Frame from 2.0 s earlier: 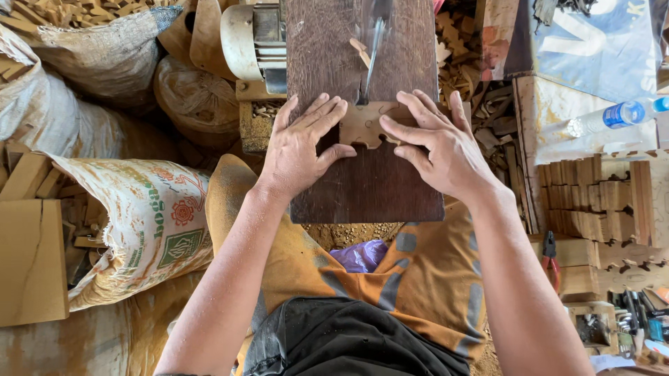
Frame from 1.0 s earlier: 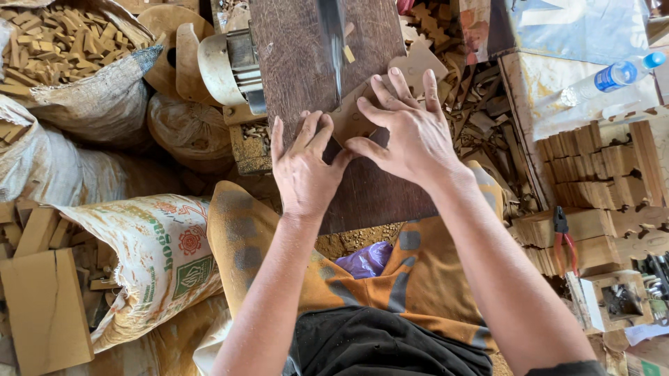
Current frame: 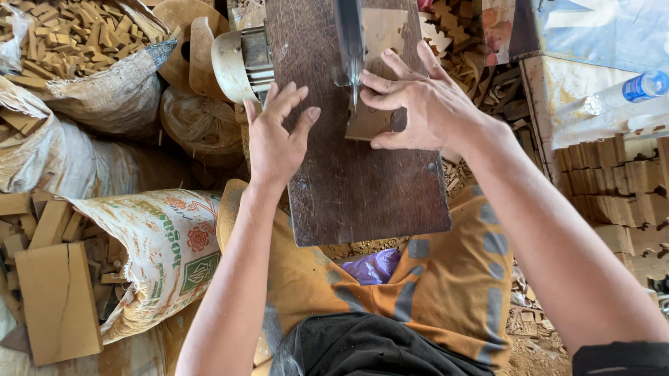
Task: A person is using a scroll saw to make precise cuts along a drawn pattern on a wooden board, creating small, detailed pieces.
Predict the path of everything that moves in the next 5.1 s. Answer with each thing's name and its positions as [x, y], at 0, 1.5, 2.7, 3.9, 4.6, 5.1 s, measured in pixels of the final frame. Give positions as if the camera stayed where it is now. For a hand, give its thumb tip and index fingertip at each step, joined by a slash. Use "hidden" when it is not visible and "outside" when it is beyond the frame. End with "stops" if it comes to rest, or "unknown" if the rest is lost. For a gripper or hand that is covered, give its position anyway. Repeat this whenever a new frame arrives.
notched wooden cutout board: [378, 73] [333, 79] [287, 128] [320, 143] [319, 140] [333, 158]
left hand: [317, 110]/[307, 90] [348, 106]/[325, 25] [292, 158]/[263, 116] [311, 165]/[275, 117] [312, 166]/[274, 118] [298, 222]/[290, 171]
right hand: [374, 148]/[361, 98] [352, 133]/[363, 67] [408, 176]/[419, 142] [359, 161]/[366, 127] [359, 154]/[366, 119] [395, 137]/[360, 105]

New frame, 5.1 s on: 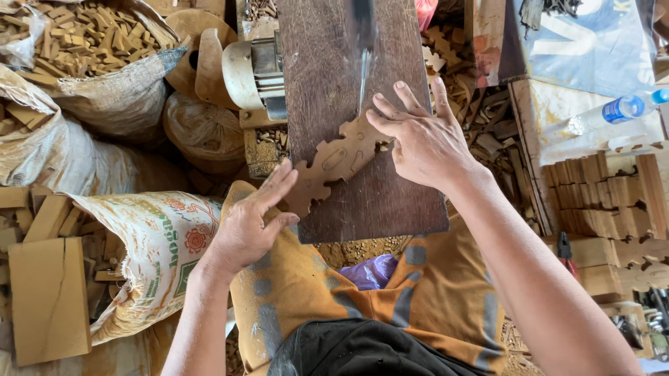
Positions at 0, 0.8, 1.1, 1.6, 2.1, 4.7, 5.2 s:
notched wooden cutout board: [340, 157] [386, 161] [395, 155] [409, 133] [391, 112] [584, 263] [584, 263]
left hand: [304, 217]/[298, 168] [404, 225]/[383, 207] [378, 192]/[370, 184] [351, 106]/[346, 111] [343, 107]/[344, 107] unknown
right hand: [398, 140]/[365, 109] [337, 161]/[360, 101] [351, 158]/[357, 100] [377, 154]/[353, 102] [381, 133]/[387, 95] outside [615, 123]/[644, 92]

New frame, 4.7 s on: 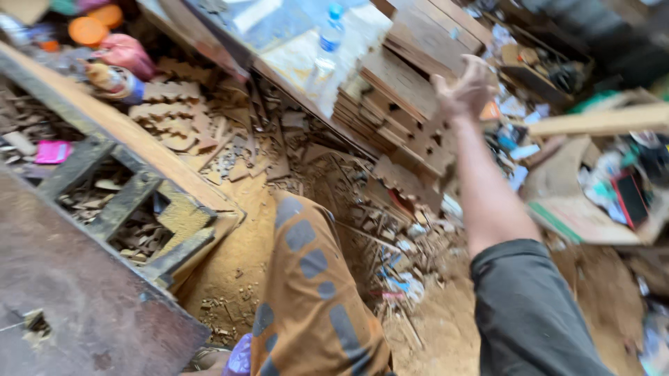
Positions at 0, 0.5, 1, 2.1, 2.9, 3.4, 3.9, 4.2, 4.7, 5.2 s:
rectangular wooden board with drawn pattern: [434, 37] hidden hidden [36, 352] [29, 345] [28, 339] [15, 316] [2, 310] outside outside
right hand: [437, 77]/[461, 58] [309, 77]/[303, 37] [169, 281]/[102, 263] [90, 350]/[44, 311] [82, 344]/[32, 312] [86, 334]/[29, 306] [47, 373]/[21, 291] [48, 356]/[9, 296] [52, 354]/outside [62, 346]/outside

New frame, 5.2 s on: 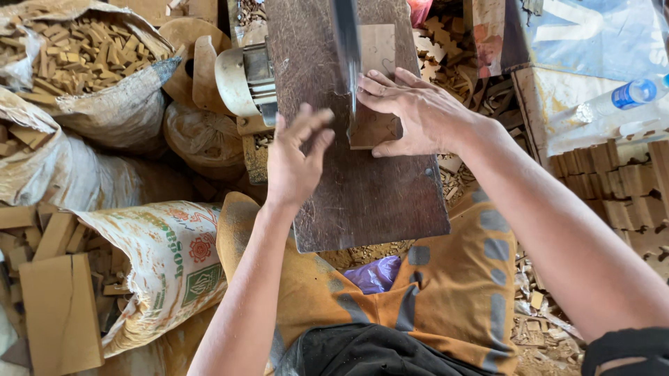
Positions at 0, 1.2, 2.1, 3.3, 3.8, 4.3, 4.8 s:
rectangular wooden board with drawn pattern: [373, 87] [368, 84] [368, 79] [321, 89] [311, 86] [445, 146] [342, 209]
small wood offcut: hidden hidden hidden hidden [345, 120] [337, 103] [344, 86]
left hand: [332, 131]/[330, 112] [357, 97]/[350, 74] [350, 94]/[348, 72] [348, 116]/[334, 63] [351, 101]/[319, 51] [190, 198]/[178, 181] [348, 96]/[353, 80]
right hand: [372, 156]/[355, 90] [359, 146]/[362, 90] [342, 137]/[374, 94] [358, 132]/[346, 93] [360, 120]/[349, 85] [496, 199]/[501, 146] [405, 230]/[385, 189]

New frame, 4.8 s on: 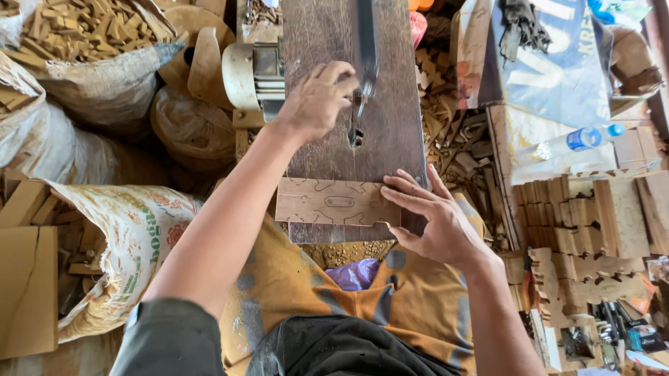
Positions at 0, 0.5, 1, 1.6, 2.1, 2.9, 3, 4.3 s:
rectangular wooden board with drawn pattern: [339, 203] [334, 197] [333, 196] [334, 194] [329, 199] [313, 186] [312, 183] [314, 152]
small wood offcut: [350, 92] [322, 102] [319, 87] [289, 104] [261, 120] hidden hidden hidden
left hand: [351, 101]/[358, 89] [322, 103]/[330, 103] [321, 73]/[332, 88] [333, 82]/[336, 71] [262, 124]/[259, 119] [292, 242]/[266, 178] [302, 235]/[276, 169] [297, 178]/[278, 141]
right hand: [394, 228]/[382, 188] [386, 227]/[379, 187] [385, 225]/[375, 190] [385, 226]/[374, 190] [383, 229]/[373, 193] [377, 200]/[362, 170] [373, 196]/[362, 167] [367, 167]/[363, 138]

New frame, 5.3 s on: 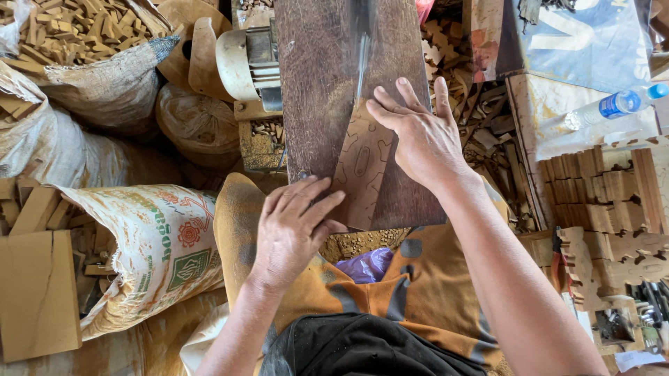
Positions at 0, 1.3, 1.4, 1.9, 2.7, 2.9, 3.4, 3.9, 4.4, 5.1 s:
rectangular wooden board with drawn pattern: [364, 164] [371, 156] [370, 154] [377, 148] [404, 121] [405, 118] [395, 86] [412, 164] [379, 175] [379, 154]
small wood offcut: hidden hidden hidden hidden hidden hidden [352, 69] [355, 61] [308, 91] hidden
left hand: [348, 228]/[341, 194] [369, 216]/[361, 185] [368, 215]/[361, 184] [393, 210]/[377, 181] [353, 101]/[350, 100] [351, 105]/[343, 104] [351, 88]/[349, 88] [346, 71]/[365, 60] [303, 88]/[303, 86] [243, 231]/[234, 209]
right hand: [413, 133]/[368, 99] [339, 143]/[360, 92] [334, 150]/[361, 91] [339, 160]/[360, 86] [371, 140]/[355, 83] [375, 139]/[364, 85] [381, 105]/[386, 66] [417, 193]/[407, 153] [388, 201]/[373, 169] [388, 180]/[379, 153]

